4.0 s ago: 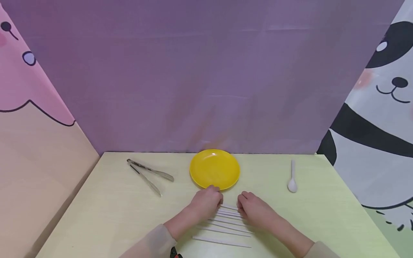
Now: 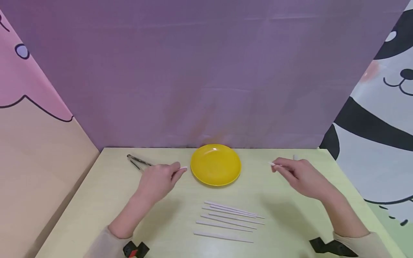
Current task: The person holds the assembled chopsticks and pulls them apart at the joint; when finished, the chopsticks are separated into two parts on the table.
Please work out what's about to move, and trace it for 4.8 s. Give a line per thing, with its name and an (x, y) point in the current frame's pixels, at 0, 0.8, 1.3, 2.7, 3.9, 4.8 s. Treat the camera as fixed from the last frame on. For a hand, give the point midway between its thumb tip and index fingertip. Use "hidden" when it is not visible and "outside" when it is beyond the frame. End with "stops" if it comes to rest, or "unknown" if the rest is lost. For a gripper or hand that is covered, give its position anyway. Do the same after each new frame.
chopstick handle half: (177, 168) (170, 196) (173, 194) (172, 197) stops
chopstick tip half: (283, 167) (300, 194) (295, 203) (297, 210) stops
chopstick handle half: (216, 204) (216, 204) (216, 204) (216, 205) (213, 199) (212, 195)
chopstick tip half: (242, 211) (242, 211) (242, 211) (240, 211) (238, 201) (239, 197)
left hand: (191, 174) (186, 196) (187, 193) (223, 198) (222, 200) (218, 198)
right hand: (275, 171) (297, 191) (293, 199) (247, 204) (237, 201) (239, 199)

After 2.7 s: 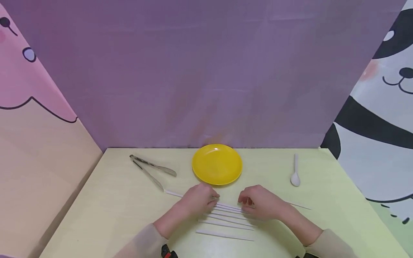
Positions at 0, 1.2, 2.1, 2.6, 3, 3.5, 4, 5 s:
chopstick handle half: (217, 204) (215, 198) (214, 194) (214, 196) (218, 201) (217, 198) (171, 186) (174, 203)
chopstick tip half: (241, 209) (239, 199) (240, 195) (240, 197) (243, 200) (243, 198) (294, 166) (300, 206)
left hand: (224, 197) (223, 199) (220, 196) (220, 198) (222, 200) (222, 199) (187, 189) (186, 201)
right hand: (248, 203) (239, 200) (241, 198) (242, 199) (245, 201) (244, 198) (289, 173) (300, 204)

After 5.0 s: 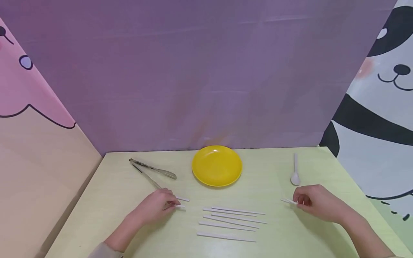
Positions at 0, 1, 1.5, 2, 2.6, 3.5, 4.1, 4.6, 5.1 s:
chopstick handle half: (223, 209) (223, 209) (223, 209) (224, 211) (221, 205) (220, 197) (219, 201) (218, 198) (206, 195)
chopstick tip half: (250, 212) (250, 212) (250, 212) (248, 213) (246, 206) (244, 199) (244, 201) (243, 198) (252, 193)
left hand: (186, 203) (193, 196) (221, 200) (232, 208) (231, 204) (229, 201) (227, 202) (226, 200) (217, 197)
right hand: (300, 203) (292, 202) (267, 200) (252, 211) (246, 206) (245, 202) (245, 203) (245, 201) (253, 194)

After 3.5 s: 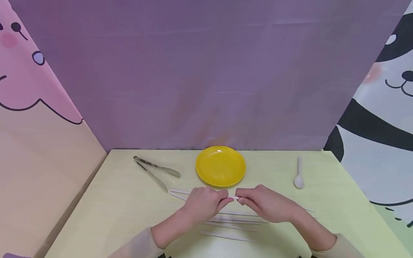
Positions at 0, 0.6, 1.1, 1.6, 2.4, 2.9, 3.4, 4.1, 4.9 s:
chopstick handle half: (224, 197) (224, 200) (223, 198) (210, 194) (181, 199) (180, 207) stops
chopstick tip half: (248, 199) (248, 202) (248, 198) (257, 194) (300, 192) (301, 213) (300, 217) stops
chopstick handle half: (218, 212) (218, 212) (218, 212) (218, 212) (218, 212) (218, 212) (218, 212) (218, 212) (220, 203)
left hand: (232, 201) (230, 202) (230, 200) (221, 197) (194, 198) (191, 205) (191, 204) (227, 204) (228, 202)
right hand: (249, 203) (248, 203) (248, 202) (257, 195) (297, 190) (300, 210) (299, 211) (258, 203) (246, 204)

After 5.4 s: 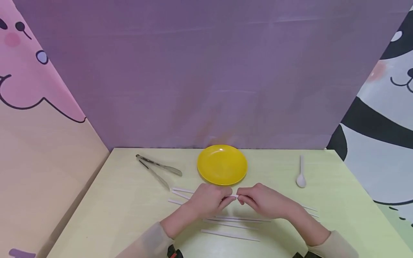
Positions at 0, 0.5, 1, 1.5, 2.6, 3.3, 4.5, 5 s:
chopstick handle half: (226, 196) (227, 199) (185, 184) (176, 192) (174, 209) (175, 209) (171, 210) (171, 210)
chopstick tip half: (250, 197) (251, 201) (293, 186) (306, 194) (306, 221) (304, 224) hidden hidden
left hand: (235, 197) (236, 198) (198, 186) (190, 193) (189, 207) (190, 207) (223, 208) (230, 212)
right hand: (248, 199) (252, 202) (290, 189) (301, 192) (303, 217) (301, 219) (269, 207) (268, 215)

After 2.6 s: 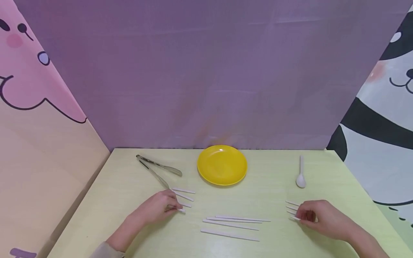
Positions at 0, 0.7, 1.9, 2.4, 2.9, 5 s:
chopstick handle half: (226, 217) (226, 217) (226, 217) (227, 217) (227, 212) (213, 188)
chopstick tip half: (255, 219) (255, 219) (255, 219) (254, 220) (254, 217) (251, 192)
left hand: (189, 207) (190, 207) (223, 208) (229, 212) (230, 207) (219, 190)
right hand: (302, 217) (301, 219) (268, 208) (267, 215) (267, 214) (256, 190)

